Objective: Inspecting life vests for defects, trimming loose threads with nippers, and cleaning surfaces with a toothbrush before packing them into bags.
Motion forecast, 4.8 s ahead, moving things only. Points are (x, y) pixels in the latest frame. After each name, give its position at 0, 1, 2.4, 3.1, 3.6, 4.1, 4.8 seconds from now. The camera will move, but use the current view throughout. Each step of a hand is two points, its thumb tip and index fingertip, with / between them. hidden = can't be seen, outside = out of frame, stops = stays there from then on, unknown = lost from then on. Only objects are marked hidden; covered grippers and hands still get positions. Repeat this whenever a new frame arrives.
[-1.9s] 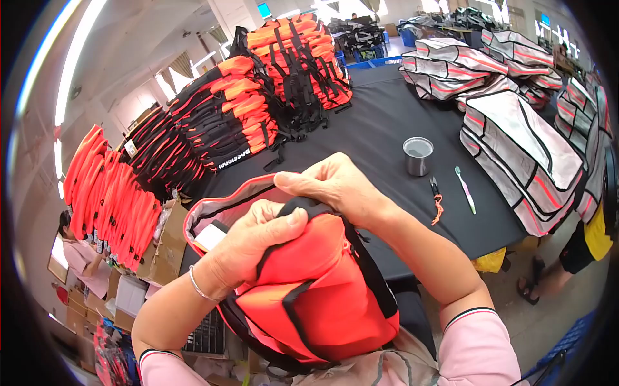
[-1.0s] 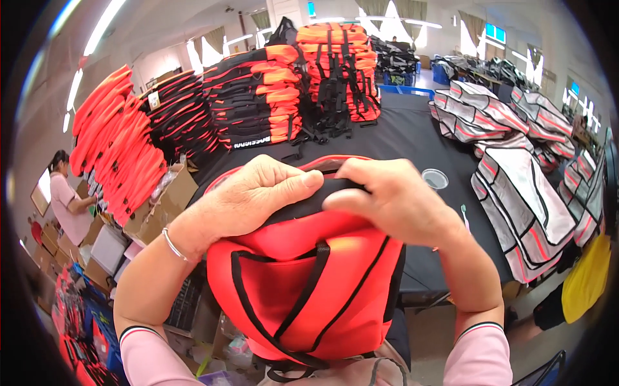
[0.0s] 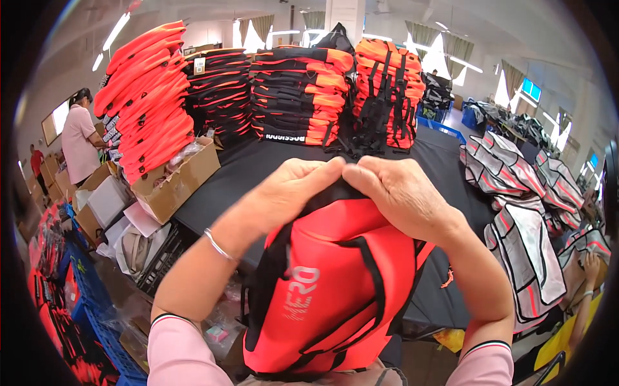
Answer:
neon orange and black HERO backpack: (334, 280) (329, 287) (330, 301) (330, 276) (315, 288) (310, 295) (276, 303)
left hand: (331, 156)/(348, 182) (285, 197)/(326, 204) (326, 241)/(313, 241) (276, 195)/(284, 203) (298, 229)/(295, 212) (311, 257)/(297, 234) (276, 198)/(279, 232)
right hand: (349, 178)/(358, 182) (350, 196)/(362, 211) (322, 224)/(324, 219) (380, 200)/(394, 209) (322, 204)/(334, 192) (288, 223)/(308, 228) (311, 219)/(324, 208)

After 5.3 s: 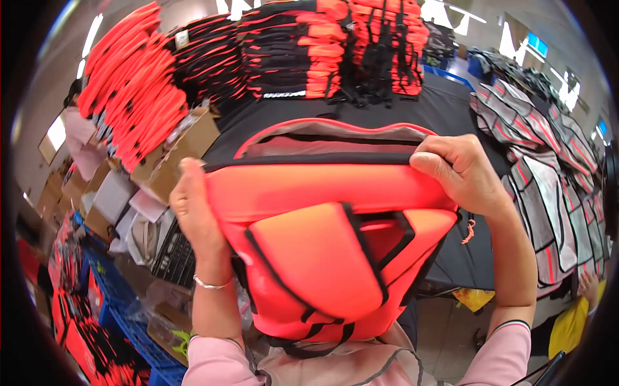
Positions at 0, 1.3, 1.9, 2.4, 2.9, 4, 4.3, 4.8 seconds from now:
neon orange and black HERO backpack: (329, 241) (366, 246) (384, 243) (371, 251) (363, 258) (380, 252) (369, 252) (365, 258)
left hand: (188, 166)/(205, 174) (305, 246)/(294, 217) (374, 144)/(376, 131) (368, 103)/(343, 98) (375, 210)/(369, 176) (388, 235)/(399, 218) (382, 237)/(395, 217) (395, 238)/(399, 224)
right hand: (414, 160)/(419, 163) (404, 250)/(409, 224) (379, 205)/(383, 186) (358, 260)/(369, 231) (356, 267)/(366, 239) (424, 185)/(439, 174) (432, 184)/(436, 187) (417, 186)/(429, 172)

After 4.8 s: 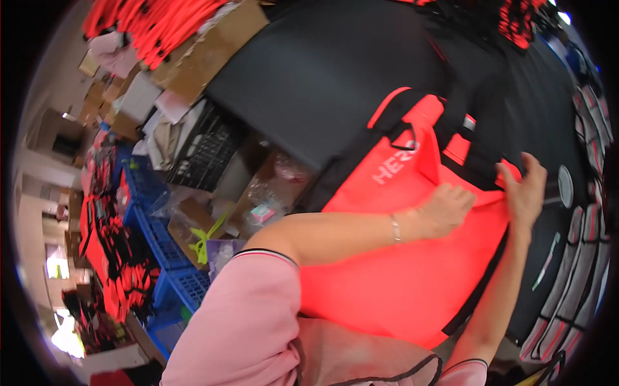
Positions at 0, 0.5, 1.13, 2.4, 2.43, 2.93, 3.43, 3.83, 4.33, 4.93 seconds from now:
neon orange and black HERO backpack: (411, 227) (420, 227) (421, 228) (425, 229) (427, 230) (431, 227) (427, 227) (431, 226) (434, 220) (426, 218)
black thread nippers with orange cord: hidden (515, 188) (517, 191) (518, 189) (518, 190) (521, 192) (520, 193) (520, 192) (522, 167) (462, 156)
left hand: (455, 216)/(466, 200) (450, 180)/(456, 159) (459, 174)/(458, 171) (475, 174)/(479, 164) (473, 179)/(477, 167) (457, 187)/(461, 176) (456, 157)/(469, 147) (441, 167)/(442, 160) (427, 150)/(433, 143) (425, 146)/(427, 143)
right hand: (505, 164)/(524, 155) (488, 183)/(511, 175) (489, 183)/(512, 176) (492, 183)/(513, 175) (493, 184)/(513, 176) (495, 184)/(514, 176) (495, 185)/(513, 178) (496, 186)/(512, 179) (502, 171)/(519, 158) (452, 159)/(461, 156)

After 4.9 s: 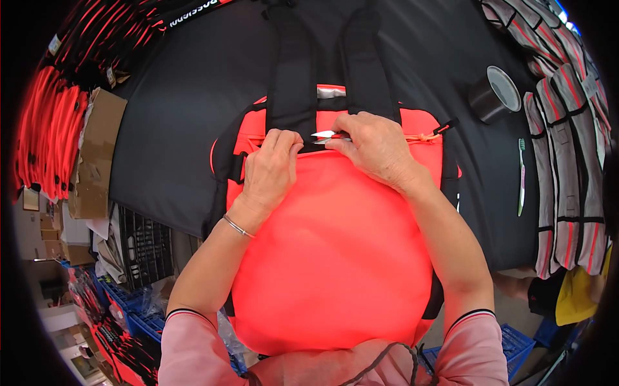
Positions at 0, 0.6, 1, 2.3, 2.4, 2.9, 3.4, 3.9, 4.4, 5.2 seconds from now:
neon orange and black HERO backpack: (334, 222) (333, 225) (317, 238) (328, 224) (330, 224) (344, 224) (330, 225) (330, 222) (329, 222) (327, 216)
black thread nippers with orange cord: (335, 136) (328, 142) (341, 78) (314, 137) (319, 133) (299, 127) (294, 131) (286, 135) (293, 136) (295, 122)
left hand: (297, 145)/(295, 142) (296, 155)/(296, 152) (320, 157)/(312, 156) (265, 137)/(266, 122) (269, 141)/(271, 126) (246, 133)/(246, 130) (257, 141)/(257, 139) (263, 140)/(263, 137) (260, 136)/(259, 132) (272, 127)/(274, 125)
right hand: (334, 141)/(344, 130) (328, 144)/(337, 135) (321, 91)/(333, 74) (308, 159)/(321, 143) (309, 153)/(322, 139) (293, 140)/(304, 127) (293, 137)/(303, 124) (293, 141)/(295, 129) (297, 136)/(303, 127) (297, 129)/(307, 117)

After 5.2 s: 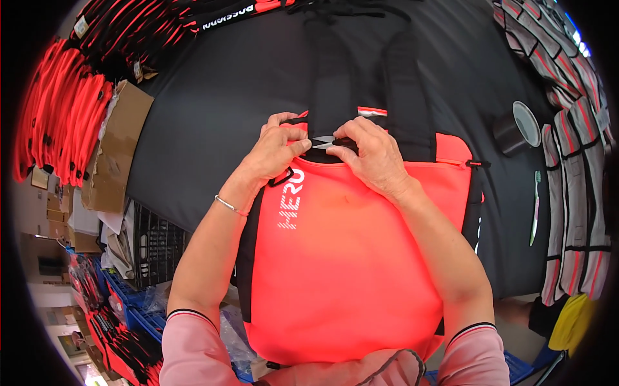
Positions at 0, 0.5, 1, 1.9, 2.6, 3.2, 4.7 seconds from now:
neon orange and black HERO backpack: (353, 236) (353, 237) (352, 238) (352, 238) (355, 239) (361, 237) (371, 241)
black thread nippers with orange cord: (333, 143) (329, 138) (331, 139) (335, 140) (386, 102) (399, 109) (447, 192)
left hand: (307, 145)/(308, 142) (310, 144)/(308, 150) (311, 144)/(309, 147) (314, 142)/(313, 145) (327, 155)/(326, 131) (358, 221)/(350, 209) (377, 164)/(374, 154)
right hand: (333, 150)/(344, 139) (335, 145)/(346, 139) (340, 145)/(348, 138) (340, 145)/(351, 140) (375, 109)/(395, 100) (391, 119)/(401, 109) (446, 195)/(441, 178)

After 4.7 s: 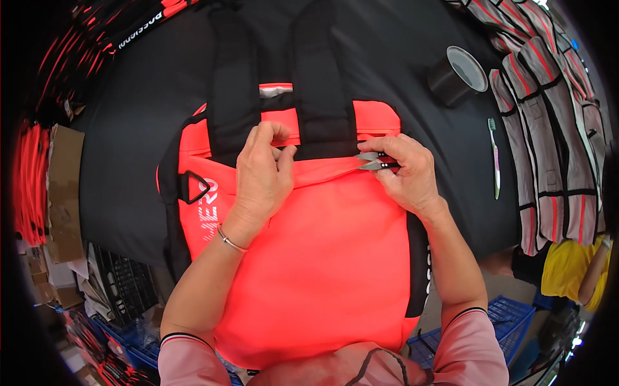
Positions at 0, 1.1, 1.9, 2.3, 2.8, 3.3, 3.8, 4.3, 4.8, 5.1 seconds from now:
neon orange and black HERO backpack: (305, 232) (302, 235) (304, 227) (300, 229) (301, 234) (297, 233) (298, 230) (289, 224) (290, 235) (290, 235)
black thread nippers with orange cord: (380, 160) (319, 141) (387, 88) (387, 90) (385, 101) (388, 103) (390, 99) (388, 96) (380, 43) (342, 46)
left hand: (293, 147)/(286, 137) (297, 145)/(293, 144) (350, 185)/(344, 177) (380, 197)/(371, 190) (342, 246)/(329, 188) (244, 217)/(232, 209) (275, 200)/(257, 172) (184, 114)/(181, 94) (292, 206)/(272, 156) (276, 187)/(264, 158)
right hand: (381, 164)/(369, 146) (325, 144)/(340, 136) (365, 97)/(375, 105) (363, 95)/(371, 100) (355, 104)/(365, 104) (359, 102)/(368, 100) (360, 99)/(369, 98) (360, 94)/(367, 96) (356, 50)/(360, 51) (326, 57)/(344, 47)

